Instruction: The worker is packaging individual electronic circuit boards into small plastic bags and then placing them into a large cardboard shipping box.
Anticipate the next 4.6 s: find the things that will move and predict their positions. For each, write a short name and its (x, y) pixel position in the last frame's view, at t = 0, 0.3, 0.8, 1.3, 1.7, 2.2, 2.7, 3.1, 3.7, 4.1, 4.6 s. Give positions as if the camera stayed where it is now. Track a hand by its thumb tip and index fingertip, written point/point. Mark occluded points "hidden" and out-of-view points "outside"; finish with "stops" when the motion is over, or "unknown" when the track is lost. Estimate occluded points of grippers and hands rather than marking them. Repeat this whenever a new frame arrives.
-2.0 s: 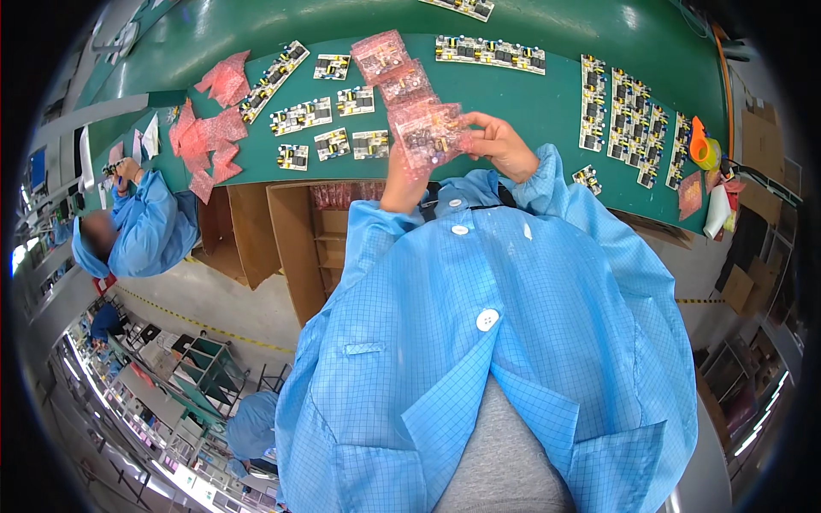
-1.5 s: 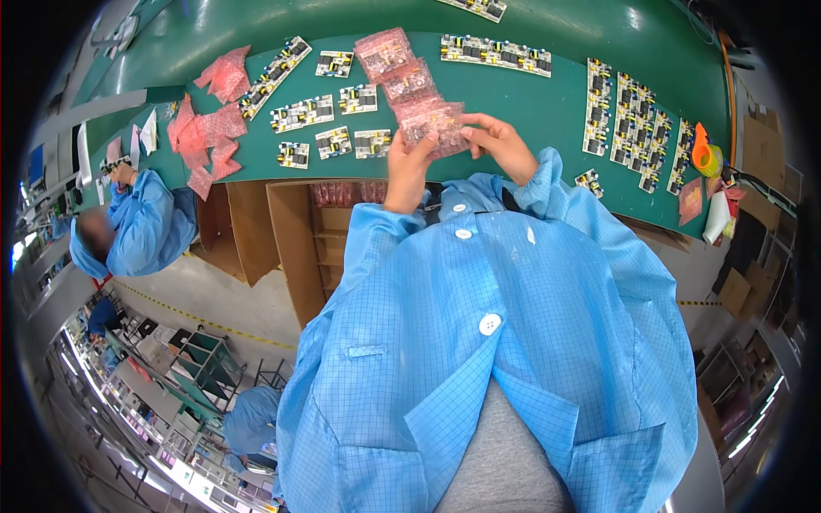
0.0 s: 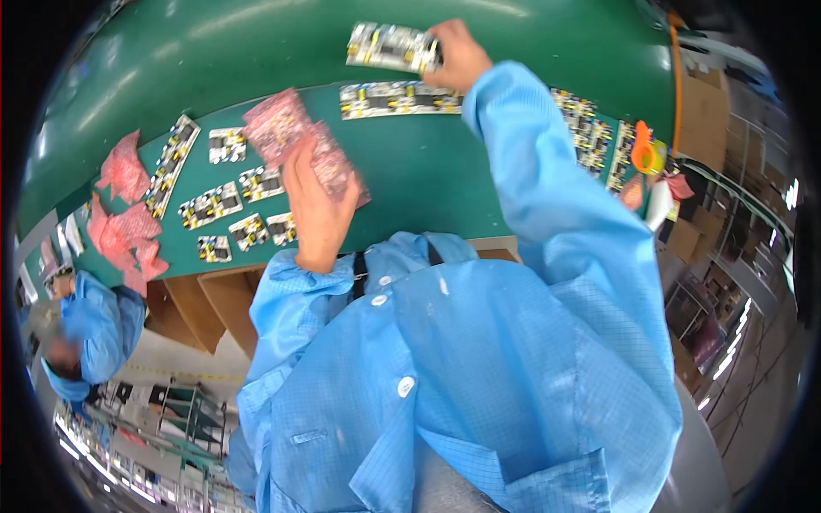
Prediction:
bunch of circuit boards in pink bubble bags: (333, 171) (353, 199) (353, 199) (353, 199) (349, 190) (339, 160) (323, 162) (325, 171) (319, 298) (372, 394) (404, 430)
small circuit board: (372, 45) (449, 216) (445, 227) (415, 147) stops
small circuit board: (417, 51) (481, 220) (494, 230) (501, 137) stops
left hand: (349, 175)/(313, 140) (419, 227)/(437, 188) (427, 233)/(442, 202) (394, 176)/(384, 144) (295, 148)/(265, 109) (301, 127)/(296, 79) (298, 129)/(281, 93) (297, 132)/(283, 100) (302, 259)/(306, 190) (392, 349)/(354, 295) (397, 405)/(391, 363)
right hand: (428, 67)/(432, 32) (472, 223)/(470, 191) (473, 242)/(492, 208) (461, 154)/(501, 133) (326, 210)/(330, 213) (322, 164)/(326, 173) (338, 167)/(356, 177) (354, 170)/(355, 166) (397, 256)/(375, 216) (411, 327)/(443, 270) (440, 380)/(454, 355)

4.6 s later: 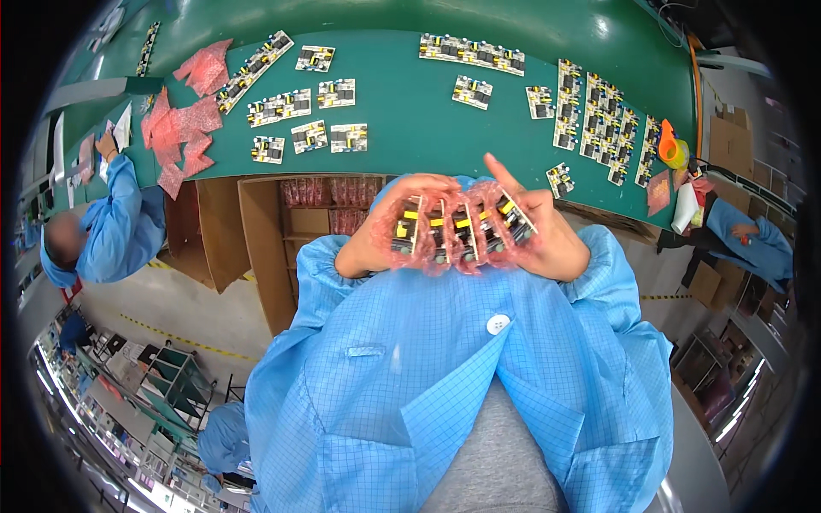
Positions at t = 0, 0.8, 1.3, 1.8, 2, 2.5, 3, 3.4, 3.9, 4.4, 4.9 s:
bunch of circuit boards in pink bubble bags: (459, 228) (405, 315) (309, 240) (307, 222) stops
left hand: (438, 265)/(446, 190) (409, 334)/(376, 297) (305, 243)/(302, 235) (308, 219)/(302, 219) (308, 223)/(291, 217) (326, 225)/(303, 219) (348, 246)/(347, 243) (449, 331)/(463, 321) (477, 329)/(477, 315) (487, 283)/(488, 275) (414, 227)/(418, 225)
right hand: (489, 252)/(510, 201) (429, 315)/(411, 272) (316, 248)/(333, 229) (320, 227)/(330, 221) (336, 233)/(327, 226) (447, 119)/(446, 114) (435, 132)/(431, 125) (454, 229)/(452, 226) (481, 324)/(479, 308) (499, 310)/(499, 300) (488, 270)/(487, 271)

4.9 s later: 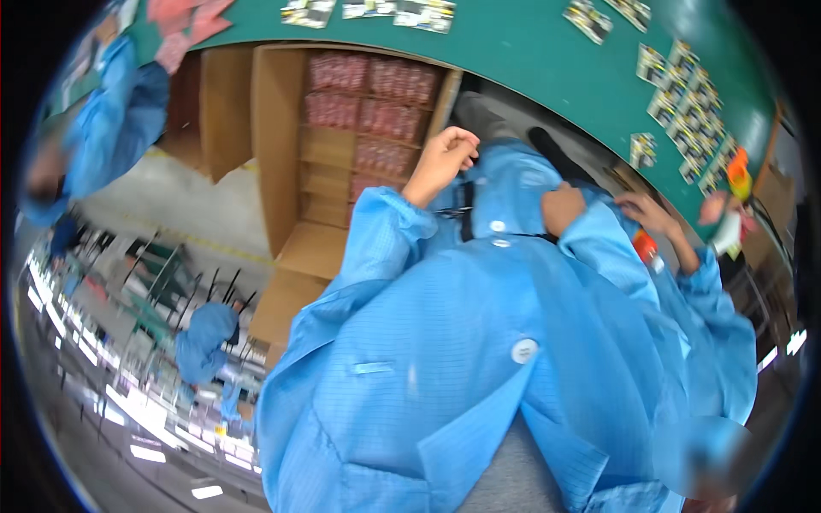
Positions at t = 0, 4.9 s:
left hand: (472, 143)/(476, 142) (404, 224)/(390, 210)
right hand: (541, 216)/(537, 217) (544, 134)/(544, 120)

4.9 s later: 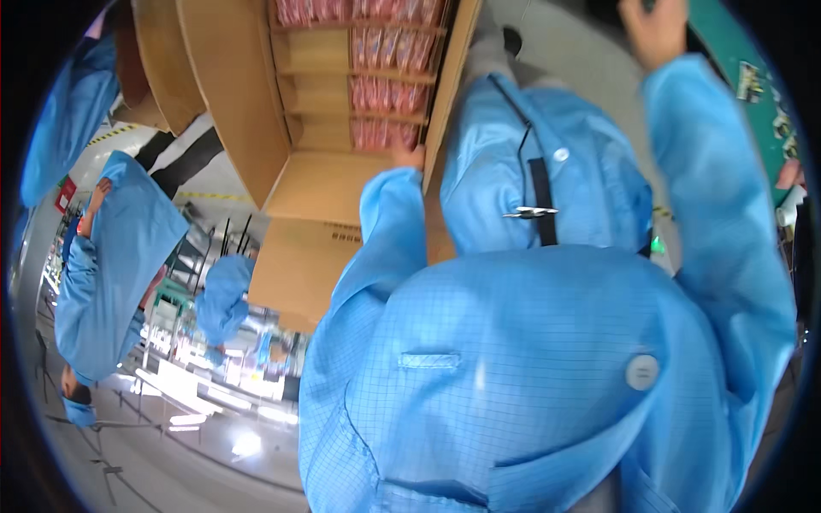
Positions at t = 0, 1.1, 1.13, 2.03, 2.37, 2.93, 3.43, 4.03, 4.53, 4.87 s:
left hand: (430, 142)/(410, 126) outside unknown
right hand: (631, 21)/(631, 3) (631, 1)/outside outside unknown

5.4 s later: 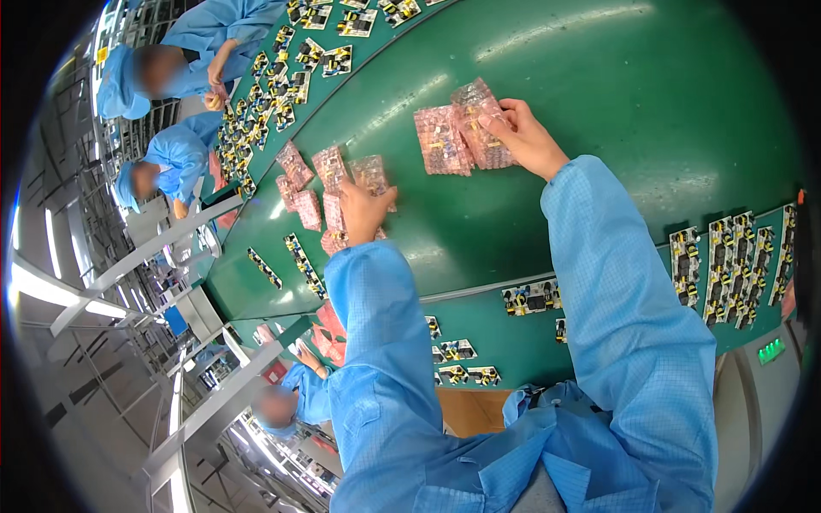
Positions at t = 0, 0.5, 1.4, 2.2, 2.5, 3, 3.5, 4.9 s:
bunch of circuit boards in pink bubble bags: (470, 131) (474, 128) (514, 357) (502, 471) (488, 495) (478, 508) (479, 495) (493, 391)
left hand: (386, 187)/(353, 180) (428, 154)/(414, 146) (486, 345)/(493, 309) (509, 468)/(512, 424) (509, 490)/(508, 453) (496, 506)/(505, 470) (494, 489)/(488, 463) (495, 381)/(484, 375)
right hand: (482, 125)/(499, 107) (487, 128)/(510, 109) (549, 363)/(555, 310) (530, 480)/(529, 437) (534, 486)/(524, 455) (528, 501)/(514, 469) (505, 494)/(489, 468) (503, 393)/(509, 387)

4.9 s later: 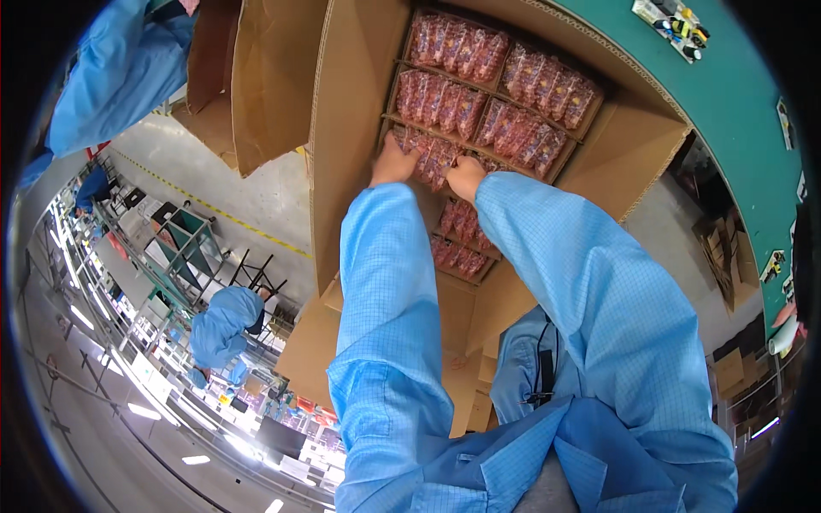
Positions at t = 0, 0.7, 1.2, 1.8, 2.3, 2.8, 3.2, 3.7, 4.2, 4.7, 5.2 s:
bunch of circuit boards in pink bubble bags: (426, 155) (512, 175) hidden hidden hidden hidden hidden hidden hidden hidden hidden
left hand: (421, 149)/(396, 132) (680, 175)/(655, 115) unknown

